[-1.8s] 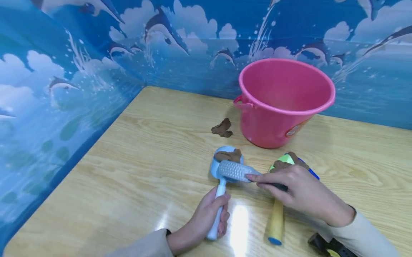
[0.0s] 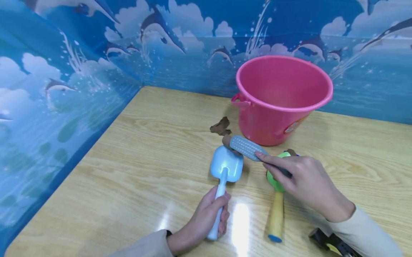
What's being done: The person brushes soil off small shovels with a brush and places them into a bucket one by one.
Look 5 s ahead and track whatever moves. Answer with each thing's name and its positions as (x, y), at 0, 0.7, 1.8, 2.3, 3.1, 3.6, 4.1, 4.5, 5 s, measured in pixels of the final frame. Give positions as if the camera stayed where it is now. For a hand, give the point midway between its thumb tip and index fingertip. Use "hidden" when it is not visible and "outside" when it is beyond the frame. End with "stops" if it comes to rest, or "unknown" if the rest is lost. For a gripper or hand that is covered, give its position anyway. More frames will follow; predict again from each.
light blue plastic shovel: (223, 180) (223, 181) (224, 182) (224, 183) (225, 184) (226, 184) (233, 190) (230, 187) (224, 182)
gray-blue cleaning brush: (261, 156) (264, 151) (247, 173) (265, 153) (259, 159) (261, 157) (258, 161) (244, 176) (258, 166)
left hand: (230, 198) (231, 199) (230, 200) (229, 203) (229, 204) (230, 206) (236, 213) (233, 207) (229, 201)
right hand: (262, 161) (263, 160) (250, 178) (267, 164) (265, 166) (265, 165) (260, 169) (250, 180) (263, 172)

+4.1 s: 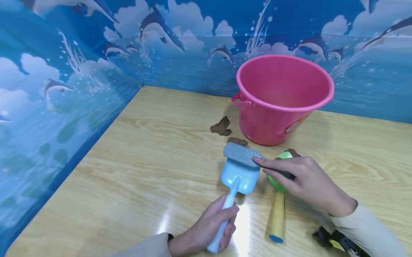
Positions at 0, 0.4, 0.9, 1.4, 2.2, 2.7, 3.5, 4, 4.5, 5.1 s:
light blue plastic shovel: (233, 191) (230, 188) (225, 183) (228, 185) (234, 191) (234, 193) (234, 191) (226, 184) (226, 185) (223, 182)
gray-blue cleaning brush: (259, 161) (245, 176) (258, 166) (261, 165) (253, 169) (249, 170) (244, 170) (258, 160) (248, 177) (257, 175)
left hand: (237, 213) (234, 208) (229, 201) (233, 205) (237, 213) (238, 214) (238, 209) (229, 199) stops
right hand: (261, 169) (250, 181) (264, 173) (265, 171) (256, 175) (252, 176) (246, 176) (261, 166) (252, 181) (261, 179)

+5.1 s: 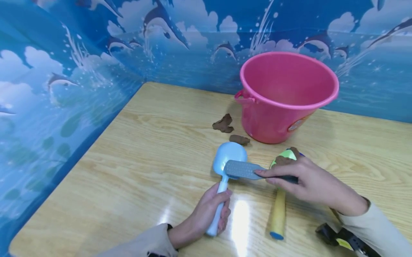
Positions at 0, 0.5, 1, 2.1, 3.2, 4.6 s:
light blue plastic shovel: (225, 179) (225, 180) (226, 179) (226, 180) (230, 177) (293, 71)
gray-blue cleaning brush: (259, 173) (263, 165) (264, 166) (274, 145) (265, 168) (346, 209)
left hand: (230, 195) (231, 196) (232, 196) (231, 198) (232, 195) (263, 87)
right hand: (263, 177) (265, 172) (266, 173) (276, 155) (268, 175) (355, 216)

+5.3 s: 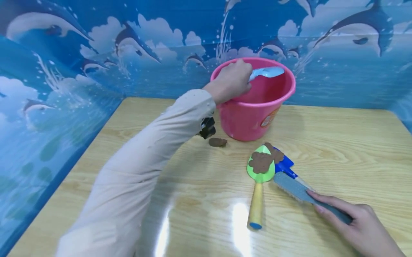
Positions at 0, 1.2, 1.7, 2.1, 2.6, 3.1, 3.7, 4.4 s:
light blue plastic shovel: (256, 73) (228, 95) stops
gray-blue cleaning brush: (308, 196) (307, 196) (306, 195) (306, 190) (280, 187) (274, 187) (273, 187) (270, 190)
green shovel with yellow handle: (259, 183) (259, 183) (260, 185) (240, 176) (225, 186) (232, 197) (232, 196) (229, 194)
left hand: (248, 85) (275, 127) (256, 202) (238, 191) (229, 202) (235, 211) (233, 211) (232, 208)
right hand: (311, 200) (313, 203) (310, 202) (310, 196) (283, 198) (278, 202) (277, 201) (273, 204)

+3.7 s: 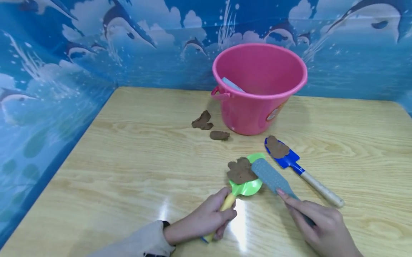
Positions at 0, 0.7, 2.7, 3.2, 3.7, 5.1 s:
gray-blue cleaning brush: (282, 188) (279, 192) (279, 190) (273, 196) (277, 192) (275, 193)
right hand: (286, 204) (283, 207) (281, 208) (278, 211) stops

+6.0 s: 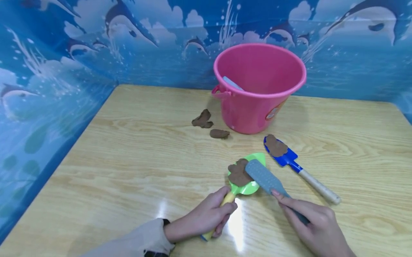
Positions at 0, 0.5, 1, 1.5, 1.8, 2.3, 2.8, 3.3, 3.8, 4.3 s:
gray-blue cleaning brush: (275, 188) (268, 195) (275, 187) (269, 193) (273, 188) (270, 193) stops

